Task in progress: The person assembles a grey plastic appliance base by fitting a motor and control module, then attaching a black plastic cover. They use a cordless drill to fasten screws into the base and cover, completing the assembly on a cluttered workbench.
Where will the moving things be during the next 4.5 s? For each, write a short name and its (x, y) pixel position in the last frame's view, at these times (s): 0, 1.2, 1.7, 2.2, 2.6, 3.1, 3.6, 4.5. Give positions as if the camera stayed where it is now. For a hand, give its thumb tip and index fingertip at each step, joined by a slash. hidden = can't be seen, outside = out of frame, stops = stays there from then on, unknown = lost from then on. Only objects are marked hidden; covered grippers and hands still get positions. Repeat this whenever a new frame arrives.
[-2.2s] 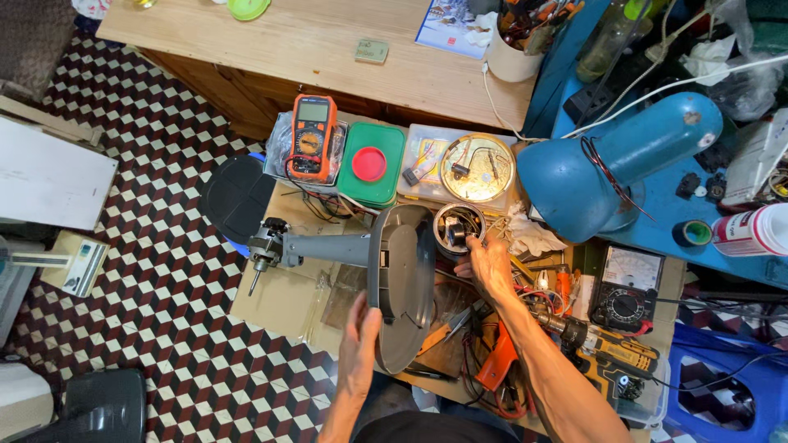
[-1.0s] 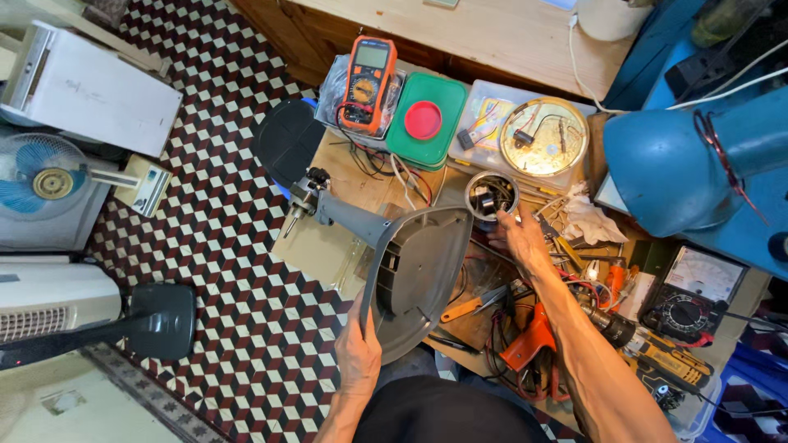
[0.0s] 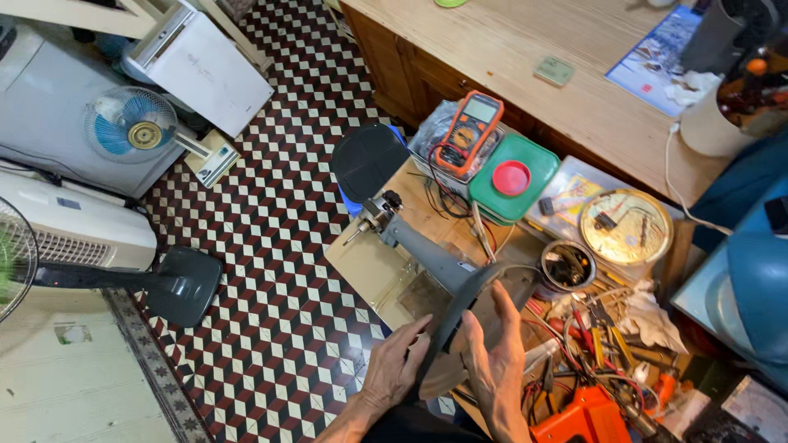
black plastic base cover: (369, 161) (364, 160) (363, 161) (342, 149) (273, 130) (294, 343) outside outside
left hand: (422, 339)/(422, 312) (358, 182)/(345, 192) (346, 172)/(341, 171) (328, 163)/(328, 162) (256, 147)/(260, 146) (265, 293)/(285, 276) outside/(371, 410) outside/(491, 405)

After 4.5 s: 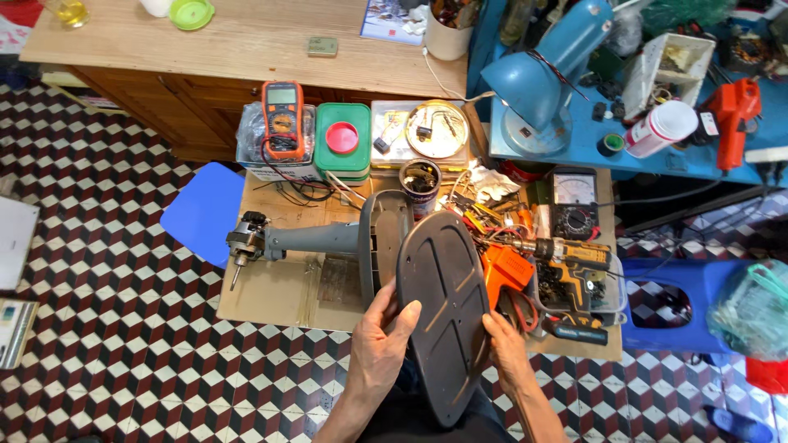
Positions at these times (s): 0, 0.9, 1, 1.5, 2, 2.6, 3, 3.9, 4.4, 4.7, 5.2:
grey fan base with neck and motor: (369, 244) (369, 244) (369, 244) (369, 244) (369, 244) (369, 244) (369, 244) (345, 246) (337, 252) (337, 253) (335, 262)
black plastic base cover: (443, 316) (423, 318) (413, 318) (405, 288) (457, 295) (538, 298) (522, 316) (414, 241) (392, 258) (389, 259) (384, 258)
left hand: (415, 307)/(408, 275) (413, 309)/(395, 286) (397, 308)/(384, 288) (385, 292)/(373, 280) (426, 301)/(420, 284) (469, 297)/(449, 283) (443, 308)/(437, 298) (391, 312)/(385, 306) (384, 331)/(377, 332) (378, 331)/(368, 336) (371, 307)/(338, 307)
right hand: (485, 316)/(480, 308) (448, 329)/(446, 322) (445, 330)/(446, 322) (439, 278)/(437, 275) (488, 254)/(481, 254) (533, 241)/(531, 233) (477, 280)/(467, 263) (460, 258)/(466, 255) (414, 249)/(420, 252) (410, 251)/(416, 256) (401, 250)/(413, 249)

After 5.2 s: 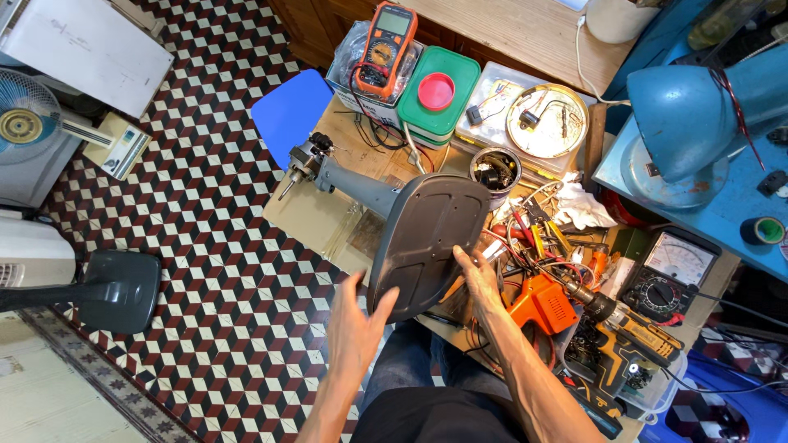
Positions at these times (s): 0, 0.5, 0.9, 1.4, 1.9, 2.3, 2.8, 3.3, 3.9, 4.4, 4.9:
grey fan base with neck and motor: (388, 221) (342, 199) (310, 208) (211, 191) (180, 188) (191, 190) (212, 212) (203, 184) (200, 165) (184, 149) (182, 155)
black plastic base cover: (432, 246) (398, 238) (336, 199) (289, 196) (288, 205) (288, 214) (291, 221) (473, 211) (477, 257) (473, 251) (454, 253)
left hand: (393, 294)/(364, 275) (334, 240)/(339, 232) (223, 200)/(261, 194) (160, 223)/(210, 208) (167, 239)/(216, 217) (174, 251)/(218, 227) (184, 253)/(229, 231) (191, 231)/(243, 226) (168, 216)/(223, 207) (162, 206)/(217, 190) (162, 220)/(216, 206)
right hand: (454, 244)/(469, 245) (437, 241)/(446, 236) (410, 207)/(409, 194) (356, 197)/(375, 172) (345, 164)/(368, 166) (354, 175)/(373, 174) (368, 192)/(373, 189) (543, 210)/(544, 200) (522, 246)/(525, 243) (508, 234)/(524, 235) (497, 222)/(514, 218)

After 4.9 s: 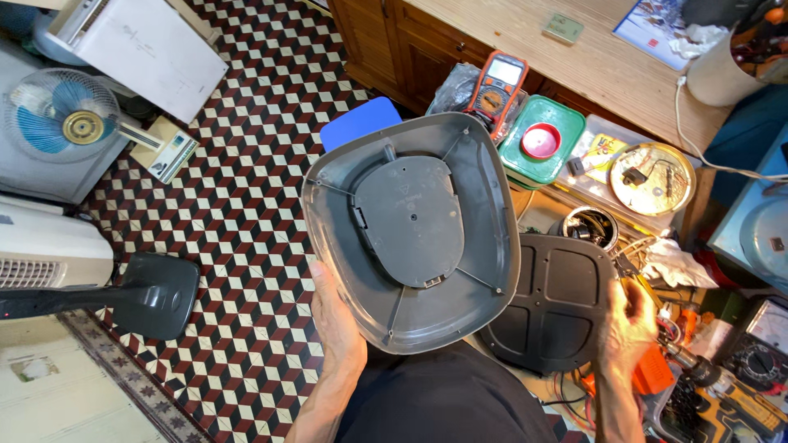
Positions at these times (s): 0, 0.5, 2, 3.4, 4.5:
grey fan base with neck and motor: (410, 231) (410, 233) (419, 265) (470, 259) (481, 263)
black plastic base cover: (549, 303) (570, 315) stops
left hand: (314, 267)/(344, 248) (314, 271)/(342, 251) (385, 202)/(363, 197) (432, 208)/(425, 200) (465, 225)/(463, 212)
right hand: (612, 282)/(622, 276) (491, 261)/(496, 242) (510, 280)/(501, 269) (639, 200)/(640, 208) (495, 242)/(492, 237)

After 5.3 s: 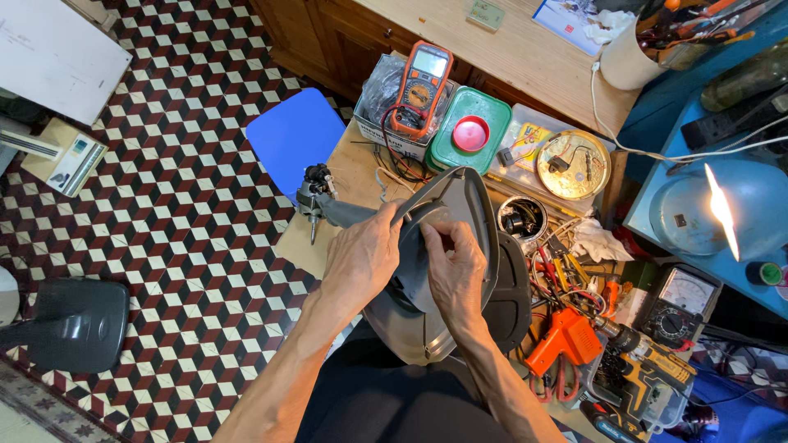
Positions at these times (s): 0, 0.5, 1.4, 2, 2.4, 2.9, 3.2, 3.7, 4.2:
grey fan base with neck and motor: (419, 261) (412, 263) (412, 277) (424, 279) (426, 284) stops
yellow and black cordless drill: (650, 367) (650, 367) (629, 375) (698, 421) (605, 365) (601, 375) (561, 352) (557, 344) (559, 341)
left hand: (398, 223)/(398, 211) (396, 228)/(398, 208) (386, 259)/(369, 229) (411, 258)/(399, 232) (416, 263)/(404, 238) (422, 267)/(410, 239) (421, 269)/(408, 236) stops
right hand: (425, 228)/(431, 230) (426, 217)/(437, 235) (610, 392)/(639, 400) (653, 419)/(661, 407) (584, 374)/(583, 352) (564, 383)/(565, 369) (535, 364)/(533, 351) (530, 356)/(524, 336) (530, 353)/(530, 326)

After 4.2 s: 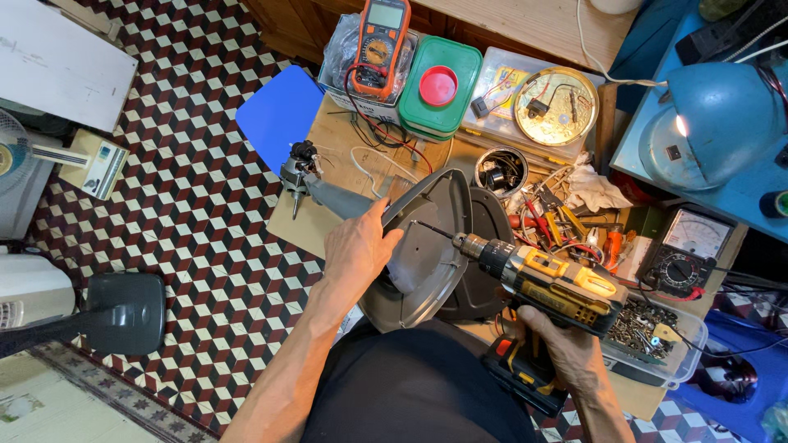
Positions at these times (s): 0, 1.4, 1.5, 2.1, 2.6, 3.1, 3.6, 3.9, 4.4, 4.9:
yellow and black cordless drill: (554, 298) (549, 306) (550, 306) (548, 305) (556, 287) (550, 287) (547, 289) (544, 289) (541, 292) (605, 347)
right hand: (521, 311)/(525, 284) (516, 318)/(522, 305) (516, 320)/(521, 305) (519, 320)/(522, 304) (521, 304)/(521, 296) (515, 305)/(513, 298) (511, 304)/(513, 285) (509, 304)/(514, 268) (512, 312)/(516, 278) (568, 347)/(583, 327)

